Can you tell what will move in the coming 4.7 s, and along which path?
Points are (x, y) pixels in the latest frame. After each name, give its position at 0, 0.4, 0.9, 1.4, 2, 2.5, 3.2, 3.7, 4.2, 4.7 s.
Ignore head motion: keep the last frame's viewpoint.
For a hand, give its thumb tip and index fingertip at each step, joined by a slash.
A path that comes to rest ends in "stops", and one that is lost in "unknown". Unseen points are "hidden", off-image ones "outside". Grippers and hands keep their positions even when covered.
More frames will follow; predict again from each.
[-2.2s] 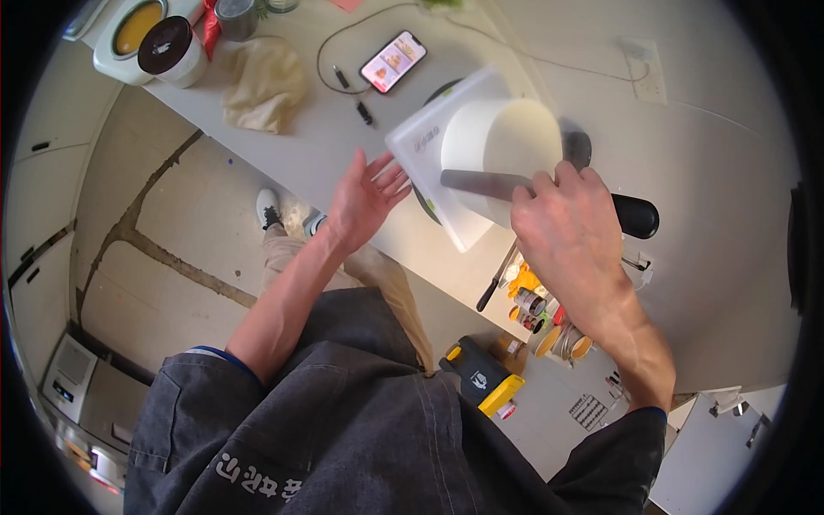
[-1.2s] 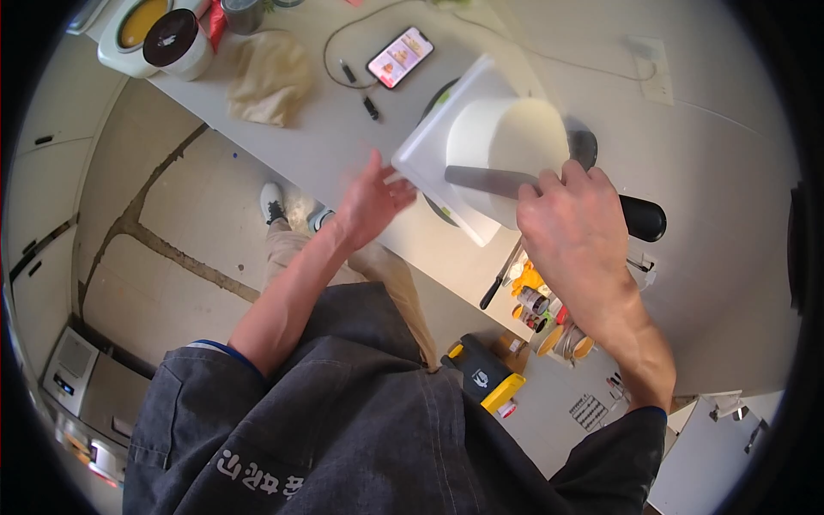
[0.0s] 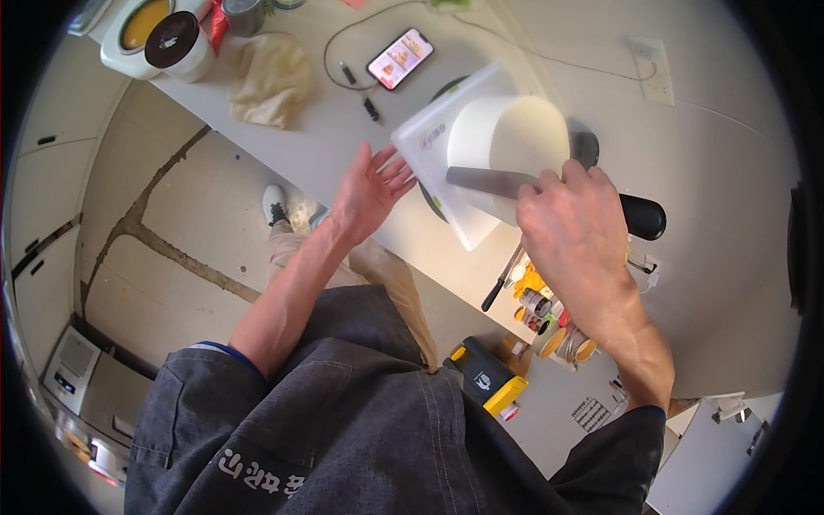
long icing spatula with black handle: (525, 187) (527, 188) (545, 235) (589, 270) (511, 290) (476, 197) (285, 168) (520, 229) (570, 221) (553, 204)
dark round cake turntable: (434, 205) (421, 124) (410, 167) (418, 181) (418, 181) (418, 181) (418, 181) (418, 181) (406, 180) (401, 174)
pale yellow cloth: (270, 80) (270, 80) (270, 80) (270, 80) (270, 80) (265, 81) (268, 111) (250, 68) stops
left hand: (359, 141)/(402, 145) (365, 136)/(404, 144) (373, 143)/(403, 151) (356, 106)/(373, 116) (247, 116)/(250, 69) (272, 119)/(276, 89) (273, 121)/(260, 107) (312, 150)/(326, 131) (388, 191)/(399, 156) (390, 215)/(392, 179)
right hand: (546, 216)/(546, 221) (543, 216)/(543, 222) (577, 258)/(563, 260) (581, 271)/(580, 265) (500, 318)/(501, 315) (475, 274)/(462, 254) (291, 208)/(298, 204) (486, 295)/(494, 275) (555, 264)/(573, 246) (541, 241)/(554, 228)

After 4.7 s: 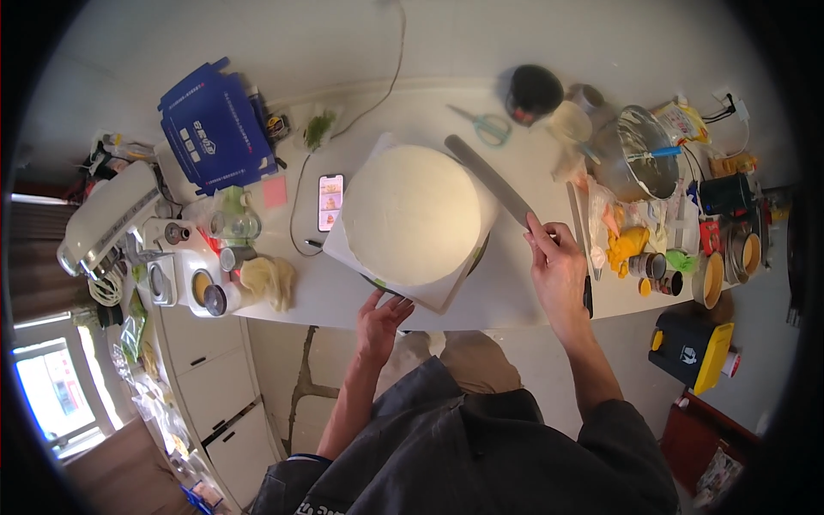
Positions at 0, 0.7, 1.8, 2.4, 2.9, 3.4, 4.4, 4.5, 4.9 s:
long icing spatula with black handle: (509, 197) (481, 188) (607, 185) (612, 250) (487, 171) (469, 178) (641, 159) (631, 178) (643, 248)
dark round cake turntable: (377, 285) (405, 294) (364, 283) (449, 285) (440, 289) (438, 290) (391, 292) stops
left hand: (394, 315)/(392, 284) (387, 305)/(379, 283) (370, 308)/(361, 280) (377, 306)/(372, 273) (381, 313)/(375, 277) (380, 313)/(373, 277) (371, 310)/(363, 276) (370, 306)/(364, 274) (287, 285)/(270, 271)
right hand: (533, 240)/(529, 218) (518, 222)/(505, 204) (602, 220)/(601, 197) (609, 293)/(616, 271) (524, 208)/(511, 187) (514, 212)/(497, 193) (635, 202)/(639, 182) (633, 218)/(636, 194) (627, 294)/(635, 275)

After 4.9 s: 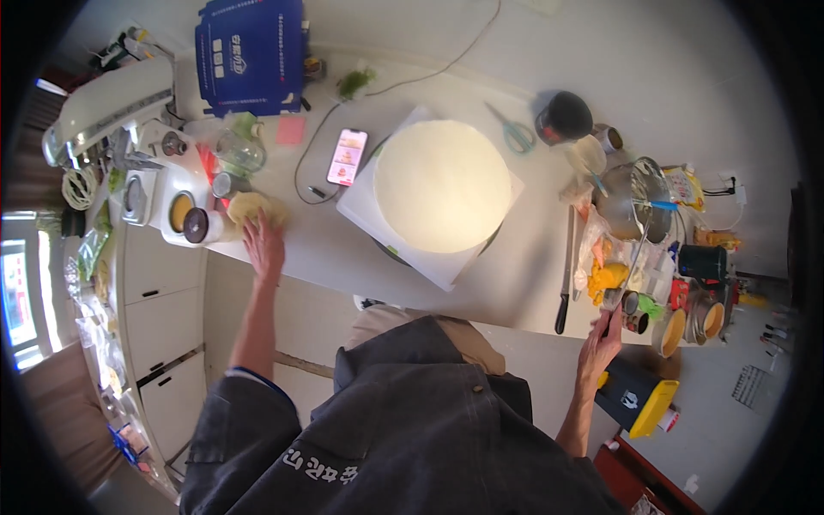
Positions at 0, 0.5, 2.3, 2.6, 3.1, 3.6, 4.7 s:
long icing spatula with black handle: (628, 278) (293, 256) (489, 180) (476, 211) (513, 156) (499, 162) (650, 195)
white frosted cake on square board: (440, 191) (440, 191) (434, 197) (434, 193) (429, 192) (431, 192) (423, 188)
dark round cake turntable: (391, 254) (391, 254) (371, 247) (369, 240) (420, 270) (400, 268) (361, 239)
pale yellow cloth: (254, 211) (284, 276) (283, 230) stops
left hand: (272, 230)/(259, 211) (284, 279)/(288, 266) (383, 278)/(376, 243) (381, 272)/(374, 237) (366, 281)/(365, 247) (367, 271)/(369, 241) (360, 265)/(360, 230)
right hand: (605, 315)/(616, 300) (321, 286)/(327, 282) (521, 215)/(517, 198) (515, 242)/(507, 226) (541, 198)/(537, 179) (532, 198)/(527, 183) (634, 229)/(640, 214)

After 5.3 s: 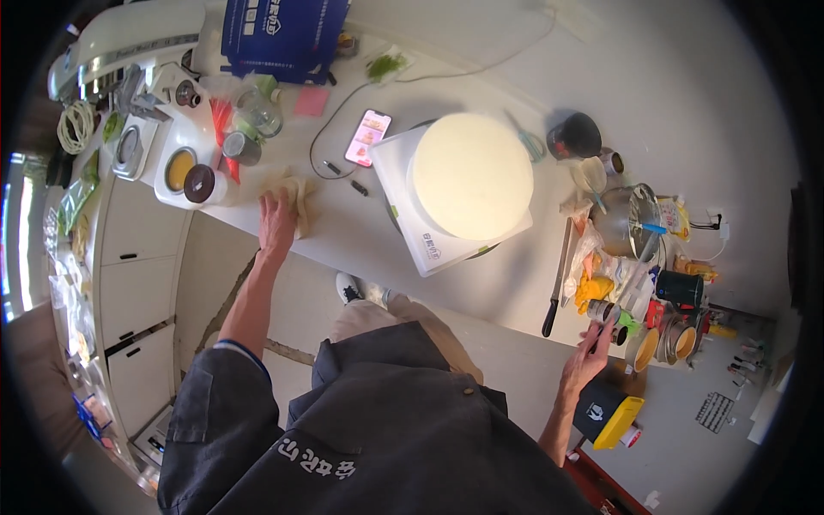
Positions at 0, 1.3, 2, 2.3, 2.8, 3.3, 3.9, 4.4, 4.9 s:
long icing spatula with black handle: (617, 300) (553, 168) (514, 180) (493, 207) (530, 165) (502, 203) (624, 231) (596, 302) (570, 256)
white frosted cake on square board: (466, 182) (455, 187) (451, 187) (452, 189) (449, 188) (452, 187) (433, 180) (449, 179) (442, 179)
dark round cake turntable: (395, 216) (382, 223) (452, 263) (439, 266) (384, 238) (386, 235) (413, 258) (414, 251) (409, 250)
left hand: (285, 208)/(280, 186) (394, 259)/(397, 226) (396, 265)/(402, 230) (382, 255)/(384, 219) (386, 260)/(379, 225) (384, 251)/(381, 218) (380, 275)/(379, 244) (382, 256)/(389, 223) (348, 188)/(355, 186)
right hand: (593, 329)/(608, 314) (569, 211)/(571, 194) (539, 219)/(538, 204) (528, 240)/(525, 223) (552, 202)/(551, 188) (536, 234)/(533, 218) (616, 255)/(624, 243) (579, 333)/(591, 319) (568, 299)/(574, 282)

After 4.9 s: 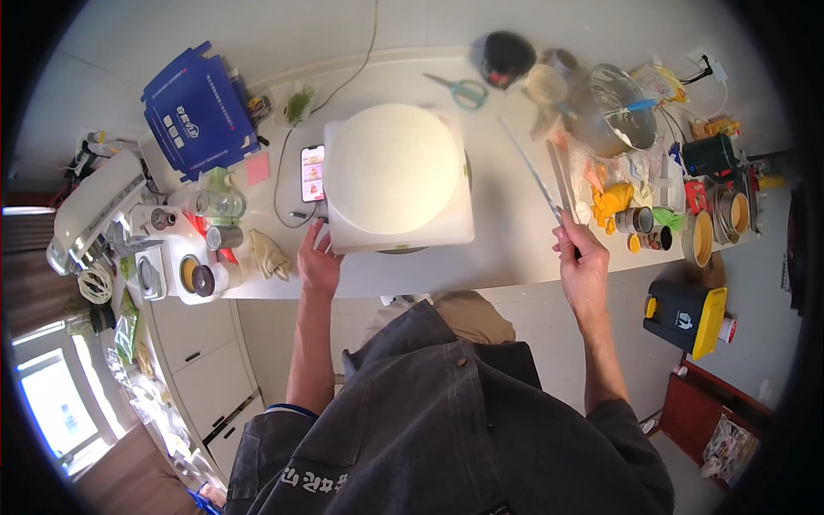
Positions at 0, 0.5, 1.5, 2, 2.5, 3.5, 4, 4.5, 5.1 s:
long icing spatula with black handle: (542, 187) (498, 190) (483, 184) (469, 183) (457, 180) (629, 133) (667, 161) (646, 126) (680, 188)
dark round cake turntable: (402, 250) (404, 250) (372, 245) (404, 249) (403, 249) (401, 249) (383, 250) (396, 253) (396, 253)
pale yellow cloth: (268, 255) (268, 255) (268, 255) (268, 255) (268, 255) (268, 255) (268, 255) (268, 255) (321, 264)
left hand: (310, 228)/(321, 221) (295, 215)/(314, 212) (390, 291)/(390, 279) (388, 293)/(389, 282) unknown
right hand: (562, 234)/(561, 212) (530, 227)/(528, 211) (524, 211)/(513, 197) (512, 208)/(501, 195) (504, 204)/(489, 191) (627, 169)/(630, 151) (684, 202)/(683, 188) (666, 163)/(668, 154) (647, 250)/(651, 230)

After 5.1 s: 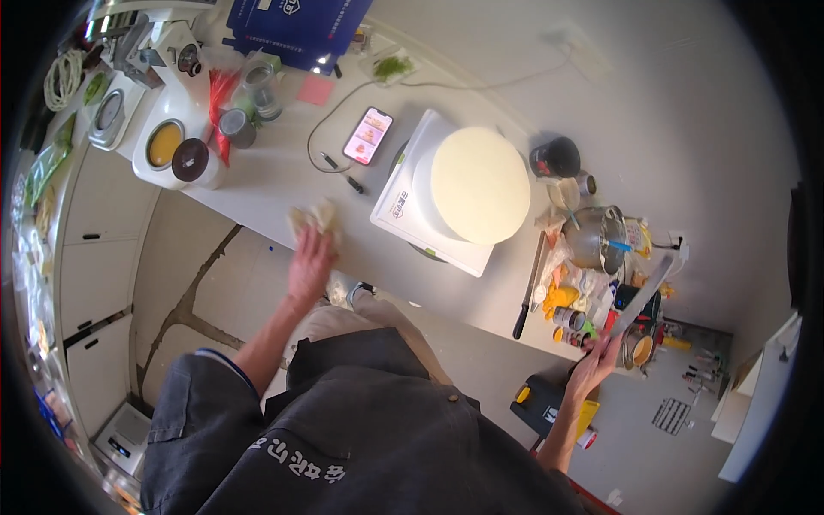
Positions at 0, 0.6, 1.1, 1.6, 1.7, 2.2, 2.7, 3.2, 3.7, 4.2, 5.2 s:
long icing spatula with black handle: (636, 305) (272, 251) (544, 127) (462, 142) (452, 149) (452, 170) (457, 191) (457, 196) (463, 199) (462, 202) (463, 209)
dark round cake turntable: (429, 254) (429, 254) (429, 254) (393, 211) (394, 225) (388, 196) (420, 252) (386, 200) (388, 206) (392, 211) (402, 239)
pale yellow cloth: (315, 221) (274, 236) (248, 179) stops
left hand: (326, 252)/(324, 232) (264, 227)/(258, 234) (351, 223)/(354, 186) (403, 255)/(409, 224) (401, 250)/(407, 219) (411, 267)/(422, 234) (397, 251)/(404, 219) (378, 213)/(400, 211) (352, 191)/(392, 195) (370, 212)/(405, 225) (356, 207)/(391, 206)
right hand: (599, 334)/(604, 323) (306, 281)/(315, 280) (566, 189)/(564, 160) (501, 145)/(486, 140) (490, 155)/(481, 151) (483, 177)/(482, 179) (484, 201)/(484, 202) (488, 212)/(483, 208) (495, 220)/(488, 212) (494, 221)/(488, 217) (490, 230)/(487, 227)

